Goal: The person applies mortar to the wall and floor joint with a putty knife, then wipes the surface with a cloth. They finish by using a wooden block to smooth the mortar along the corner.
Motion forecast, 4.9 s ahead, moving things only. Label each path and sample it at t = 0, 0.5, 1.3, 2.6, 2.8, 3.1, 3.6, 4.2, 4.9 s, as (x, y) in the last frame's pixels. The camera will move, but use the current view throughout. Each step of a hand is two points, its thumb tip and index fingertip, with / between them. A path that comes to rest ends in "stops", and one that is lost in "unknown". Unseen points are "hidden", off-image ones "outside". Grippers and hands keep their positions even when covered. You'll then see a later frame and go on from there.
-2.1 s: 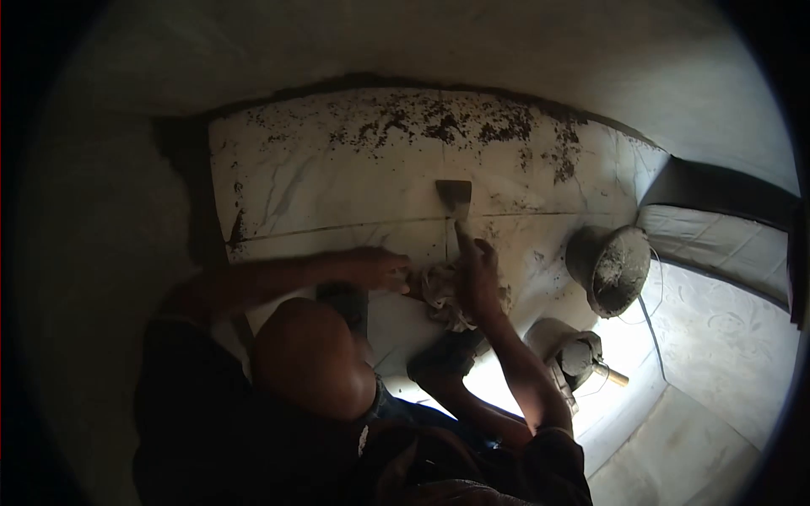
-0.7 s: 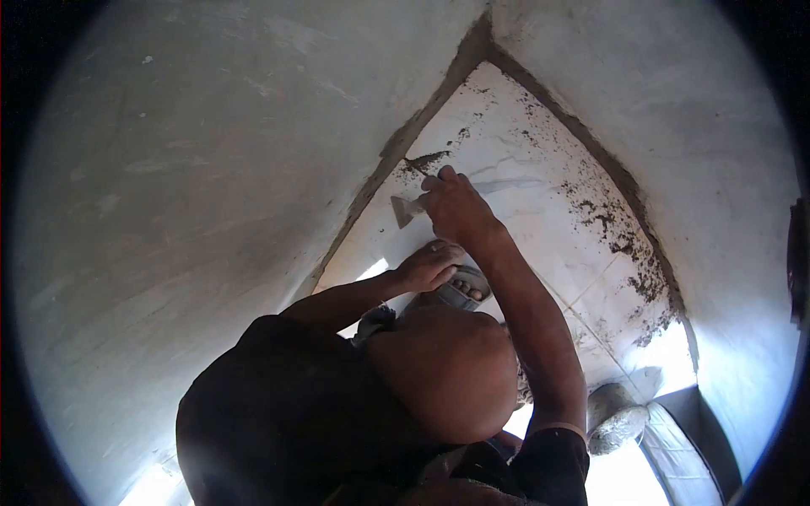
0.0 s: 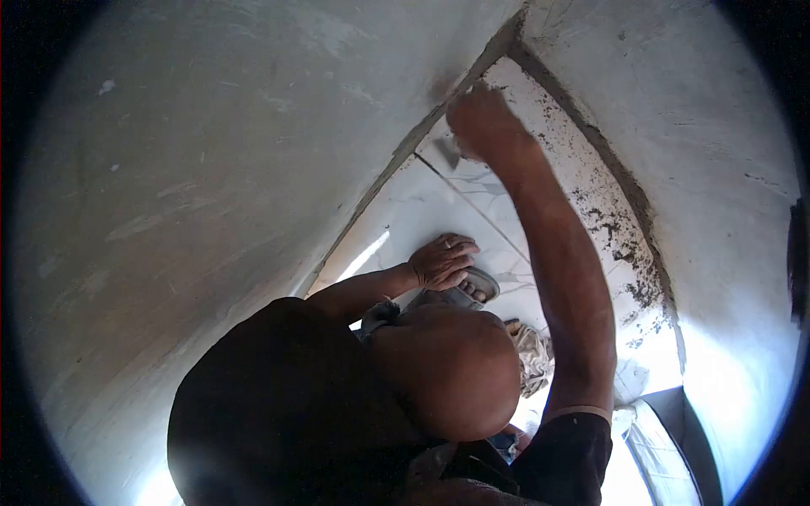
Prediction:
putty knife with pale handle: (453, 149) (488, 146) (445, 197) (457, 192) (425, 195) (476, 126) (447, 151) (430, 149) (428, 151)
right hand: (465, 126)/(465, 119) (526, 160)/(520, 149) (479, 221)/(479, 209) (480, 191)/(479, 168) (441, 176)/(439, 151) (495, 111)/(500, 89) (470, 122)/(470, 114) (439, 121)/(434, 100) (436, 125)/(429, 107)

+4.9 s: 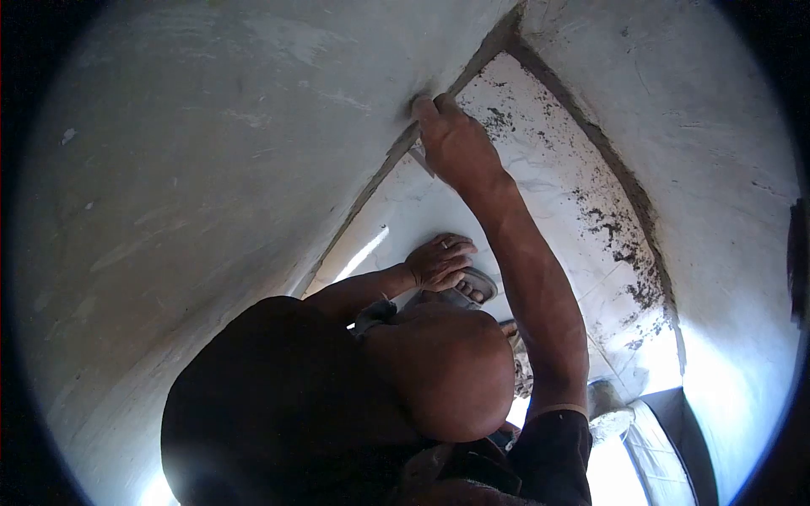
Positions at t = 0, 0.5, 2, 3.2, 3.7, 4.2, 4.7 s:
putty knife with pale handle: (421, 152) (418, 147) (472, 132) (516, 176) (552, 172) (535, 227) (539, 238)
left hand: (461, 274)/(467, 263) (460, 272)/(465, 261) (459, 274)/(470, 260) (461, 272)/(467, 260) (466, 273)/(472, 262) (522, 222)/(540, 232) (518, 233)/(533, 201)
right hand: (430, 125)/(422, 106) (426, 126)/(423, 105) (497, 116)/(507, 95) (549, 185)/(553, 181) (580, 185)/(578, 182) (531, 261)/(544, 243) (543, 263)/(554, 247)

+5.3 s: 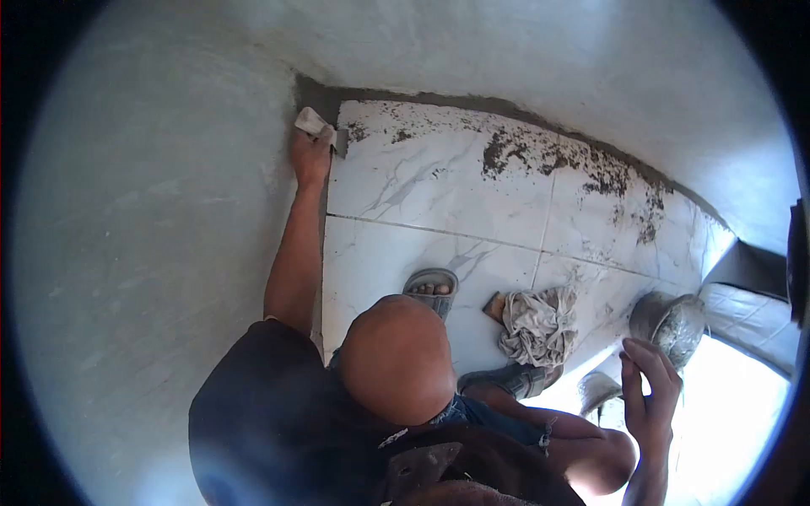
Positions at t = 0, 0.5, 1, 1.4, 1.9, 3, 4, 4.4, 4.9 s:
putty knife with pale handle: (323, 132) (321, 120) (342, 121) (341, 141) (353, 109) (345, 97) (509, 134) (362, 124) (431, 115)
left hand: (331, 123)/(323, 117) (335, 114)/(317, 107) (348, 119)/(334, 107) (353, 141)/(337, 128) (360, 102)/(338, 91) (366, 97)/(346, 87) (530, 146)/(532, 127) (372, 128)/(358, 111) (442, 125)/(427, 98)
right hand: (633, 360)/(630, 344) (637, 396)/(637, 380) (646, 396)/(642, 383) (646, 398)/(645, 386) (650, 404)/(647, 393) (651, 413)/(647, 398) (640, 410)/(635, 396) (641, 403)/(636, 393) (643, 401)/(636, 388)

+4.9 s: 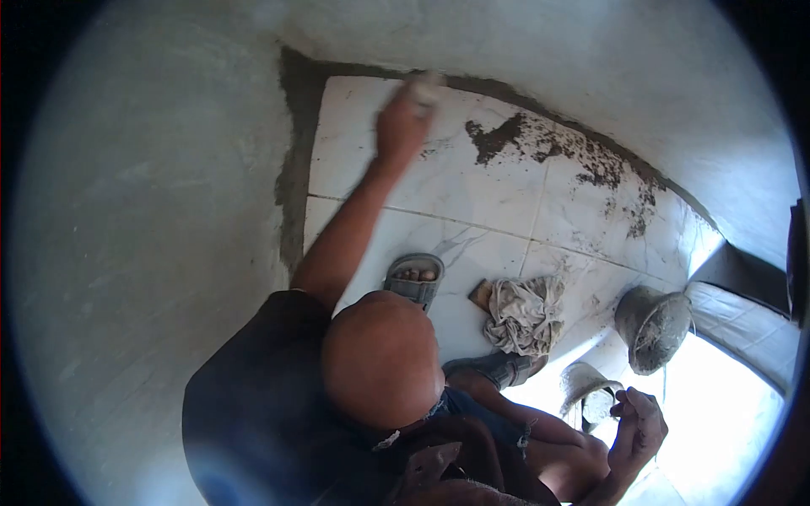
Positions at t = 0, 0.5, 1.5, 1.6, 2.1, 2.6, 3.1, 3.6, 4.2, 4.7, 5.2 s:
putty knife with pale handle: (425, 94) (511, 135) (412, 157) (486, 174) (389, 126) (512, 228) (474, 200) (502, 137) (573, 203) (655, 337) (555, 220)
left hand: (437, 104)/(423, 75) (515, 148)/(524, 131) (416, 164)/(407, 141) (490, 187)/(488, 158) (388, 123)/(381, 116) (497, 272)/(517, 232) (396, 173)/(389, 152) (399, 165)/(391, 146) stops
right hand: (635, 401)/(629, 388) (629, 395)/(624, 382) (633, 394)/(629, 379) (632, 392)/(627, 378) (619, 382)/(617, 368) (511, 246)/(508, 232) (457, 236)/(476, 203) (487, 168)/(504, 140) (538, 233)/(572, 213) (646, 341)/(654, 339) (548, 256)/(561, 225)

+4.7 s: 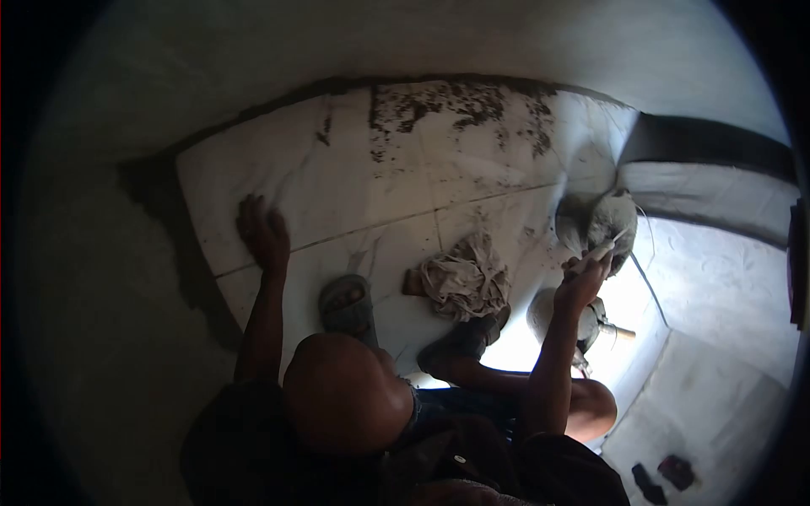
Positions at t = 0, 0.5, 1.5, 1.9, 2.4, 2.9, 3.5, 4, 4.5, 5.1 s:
putty knife with pale handle: (605, 247) (447, 184) (397, 122) (421, 132) (594, 242) (413, 217) (397, 219) (378, 124) (427, 138) (479, 181)
right hand: (597, 256)/(605, 247) (457, 222)/(455, 187) (402, 161)/(402, 129) (419, 175)/(428, 143) (586, 245)/(594, 235) (418, 259)/(420, 224) (415, 257)/(406, 220) (384, 162)/(381, 128) (422, 186)/(434, 151) (485, 226)/(486, 191)

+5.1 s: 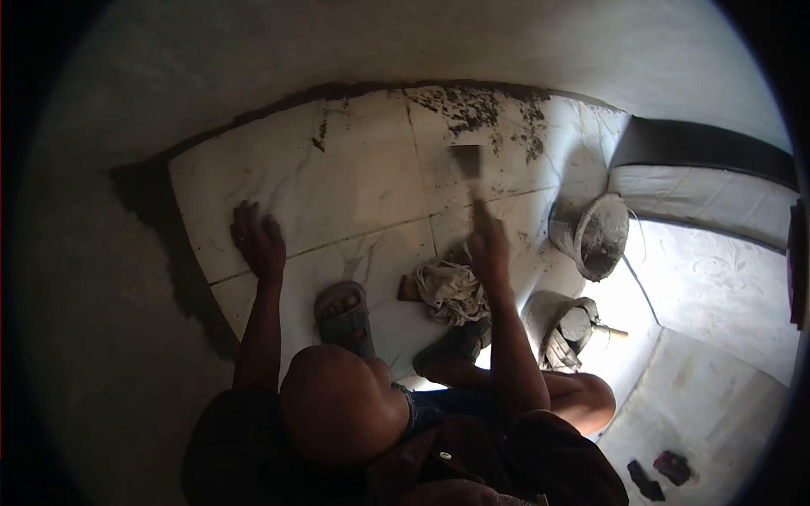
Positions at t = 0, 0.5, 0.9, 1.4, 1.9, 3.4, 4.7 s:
putty knife with pale handle: (475, 187) (396, 133) (392, 131) (588, 235) (335, 217) (450, 163) (383, 136)
right hand: (481, 232)/(481, 198) (400, 167)/(396, 130) (393, 172)/(397, 137) (577, 241)/(588, 231) (343, 258)/(338, 219) (436, 206)/(454, 174) (379, 176)/(387, 138)

